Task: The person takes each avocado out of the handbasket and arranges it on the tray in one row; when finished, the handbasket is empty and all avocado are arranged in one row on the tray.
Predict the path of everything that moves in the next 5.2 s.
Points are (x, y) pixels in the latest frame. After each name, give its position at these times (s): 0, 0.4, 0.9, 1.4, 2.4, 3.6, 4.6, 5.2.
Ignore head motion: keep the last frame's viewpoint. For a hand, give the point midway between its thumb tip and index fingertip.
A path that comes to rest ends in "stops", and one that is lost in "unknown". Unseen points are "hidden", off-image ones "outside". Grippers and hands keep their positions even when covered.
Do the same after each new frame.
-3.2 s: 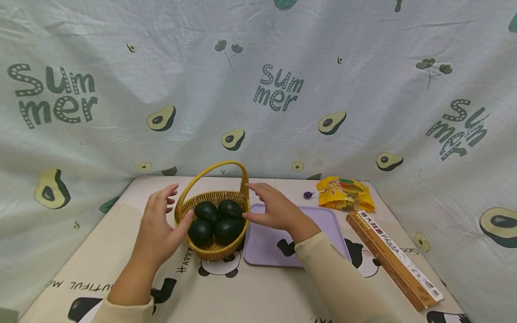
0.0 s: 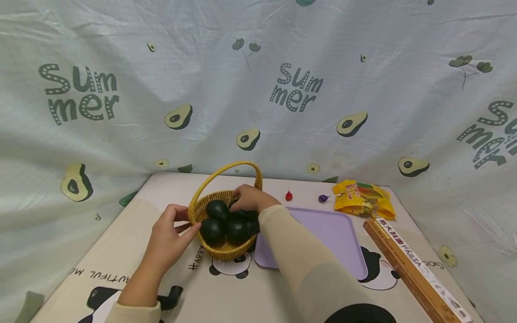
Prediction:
dark green avocado: (239, 208) (237, 207) (237, 206) (237, 203) (236, 197) (243, 195) (254, 199) (264, 203)
right hand: (227, 204) (227, 206) (226, 204) (225, 199) (227, 199) (236, 195) (241, 199) (254, 202)

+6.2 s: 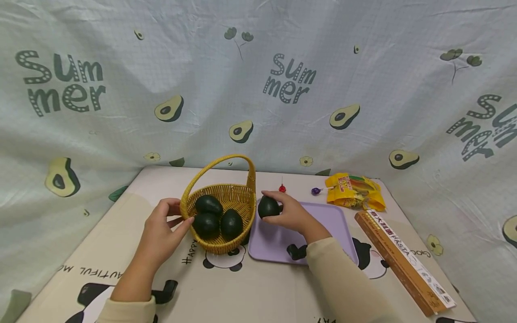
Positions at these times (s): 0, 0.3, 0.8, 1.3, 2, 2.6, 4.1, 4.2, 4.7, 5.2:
dark green avocado: (269, 208) (268, 213) (266, 220) (263, 221) (262, 223) stops
right hand: (259, 206) (259, 213) (256, 222) (253, 222) (254, 216) (256, 210) (229, 205) (227, 206) (219, 214) (216, 218)

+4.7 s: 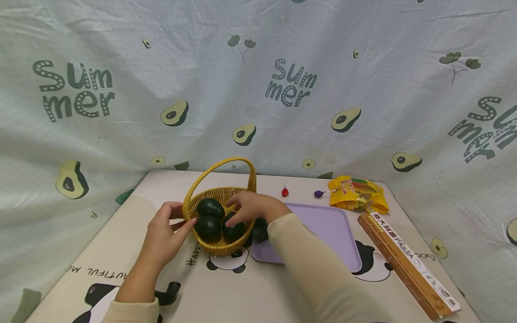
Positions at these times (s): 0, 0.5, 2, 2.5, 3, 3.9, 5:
dark green avocado: (233, 227) (233, 227) (230, 214) (228, 206) (233, 202) (248, 198) (274, 207)
right hand: (222, 216) (219, 220) (221, 213) (218, 201) (219, 202) (235, 199) (264, 207)

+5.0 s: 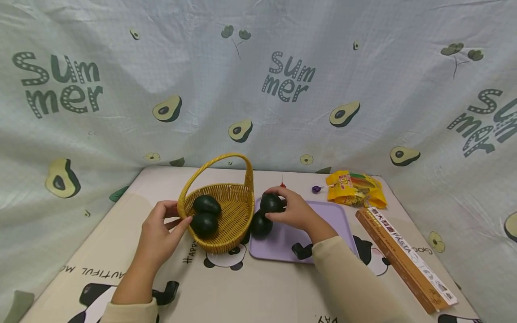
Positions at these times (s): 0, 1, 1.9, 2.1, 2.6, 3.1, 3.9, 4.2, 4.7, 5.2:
dark green avocado: (272, 205) (281, 213) (283, 222) stops
right hand: (262, 204) (272, 212) (274, 223) (274, 222) (275, 219) (271, 213) (253, 202) (242, 202) (226, 207) (215, 211)

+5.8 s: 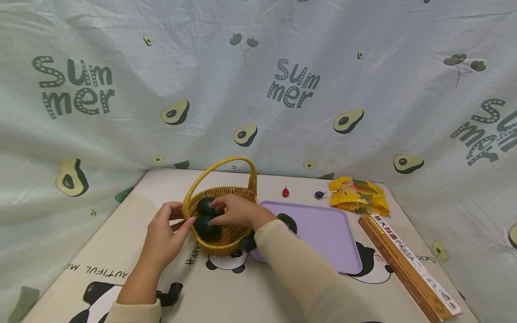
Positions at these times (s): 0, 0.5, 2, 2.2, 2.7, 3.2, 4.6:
dark green avocado: (208, 228) (208, 228) (212, 231) (215, 226) (217, 217) (225, 215) (250, 207)
right hand: (206, 215) (203, 217) (202, 229) (205, 225) (207, 218) (214, 219) (239, 207)

